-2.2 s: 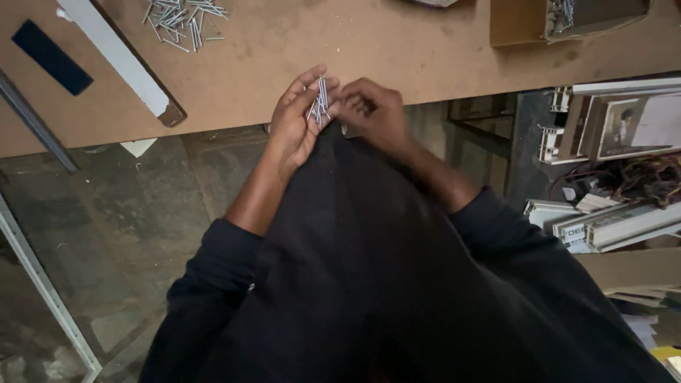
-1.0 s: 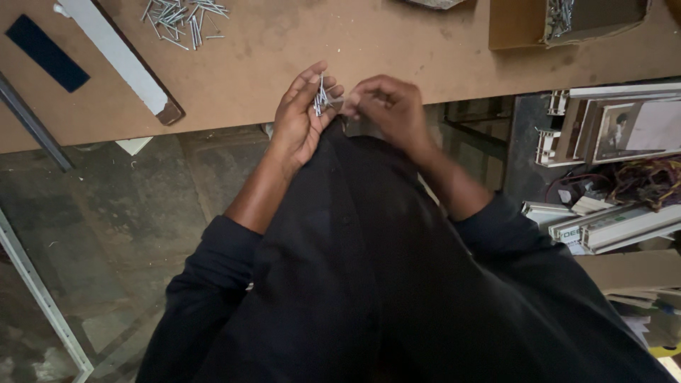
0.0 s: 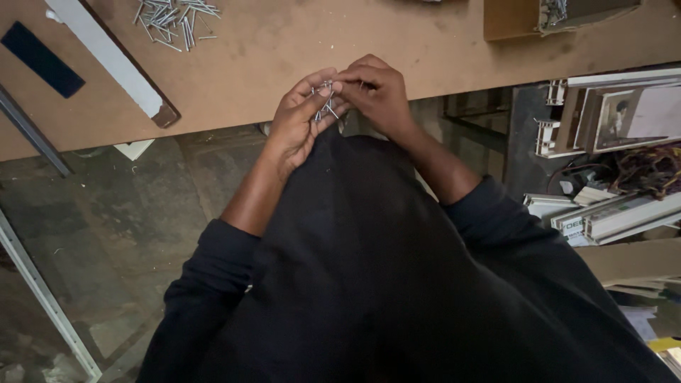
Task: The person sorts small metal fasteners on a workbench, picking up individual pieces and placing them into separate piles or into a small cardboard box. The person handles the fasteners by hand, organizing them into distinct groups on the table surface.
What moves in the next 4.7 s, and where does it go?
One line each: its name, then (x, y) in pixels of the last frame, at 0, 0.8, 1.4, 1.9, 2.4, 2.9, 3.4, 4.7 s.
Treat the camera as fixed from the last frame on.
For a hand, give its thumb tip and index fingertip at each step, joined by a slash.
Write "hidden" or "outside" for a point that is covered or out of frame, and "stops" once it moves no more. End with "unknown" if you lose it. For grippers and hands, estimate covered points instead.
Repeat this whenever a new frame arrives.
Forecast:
left hand: (326, 88)/(332, 73) (297, 80)/(322, 71) (293, 71)/(335, 69) (300, 76)/(334, 70) (304, 77)/(333, 72) (313, 87)/(320, 71) stops
right hand: (336, 87)/(335, 77) (412, 23)/(416, 16) (328, 121)/(320, 87) (334, 117)/(333, 80) (346, 85)/(344, 75) outside (342, 97)/(344, 86) (432, 3)/(433, 4)

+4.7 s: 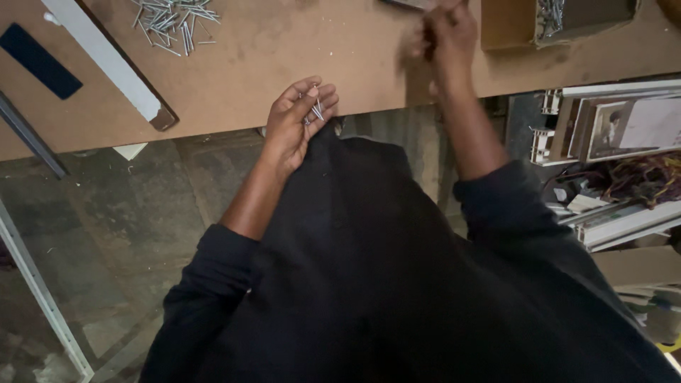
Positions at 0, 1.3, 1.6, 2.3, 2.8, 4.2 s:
right hand: (430, 15)/(431, 15) (391, 62)/(391, 59) (329, 120)/(334, 107) (459, 2)/outside (330, 113)/(333, 102) outside/(466, 4)

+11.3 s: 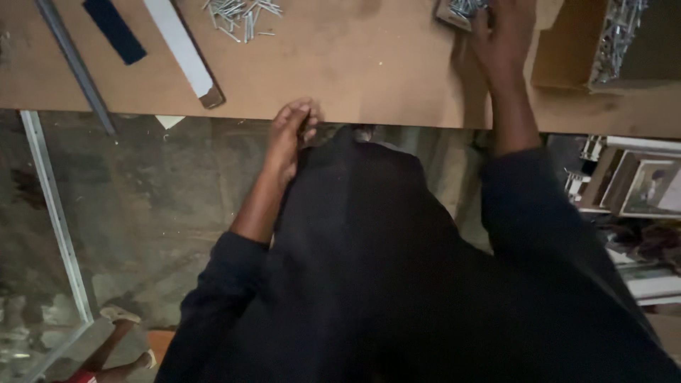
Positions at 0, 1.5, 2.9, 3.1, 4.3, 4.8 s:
small bunch of silver screws: hidden hidden (272, 73) (279, 75) (334, 126) (379, 114)
long silver screw: hidden hidden (303, 82) (323, 85) hidden hidden
left hand: (305, 106)/(309, 100) outside (275, 61)/(285, 66) (281, 65)/(292, 70) (335, 118)/(340, 113) (384, 120)/(387, 116)
right hand: (480, 5)/outside (332, 139)/(333, 133) (302, 93)/(307, 74) (327, 86)/(324, 75) unknown

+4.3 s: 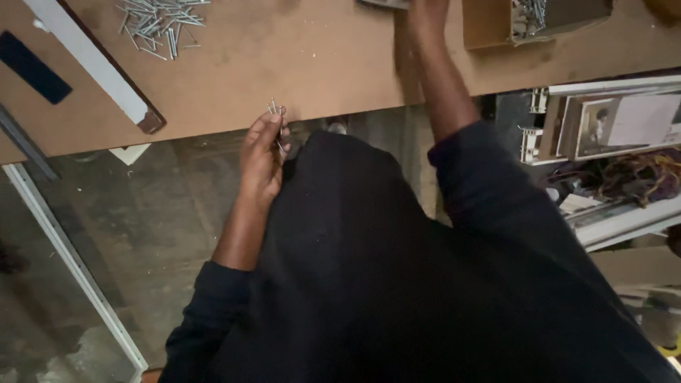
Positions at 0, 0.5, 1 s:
small bunch of silver screws: (278, 126) (319, 105) (290, 92)
left hand: (276, 117)/(281, 111) (324, 110)/(328, 105) (297, 99)/(301, 96)

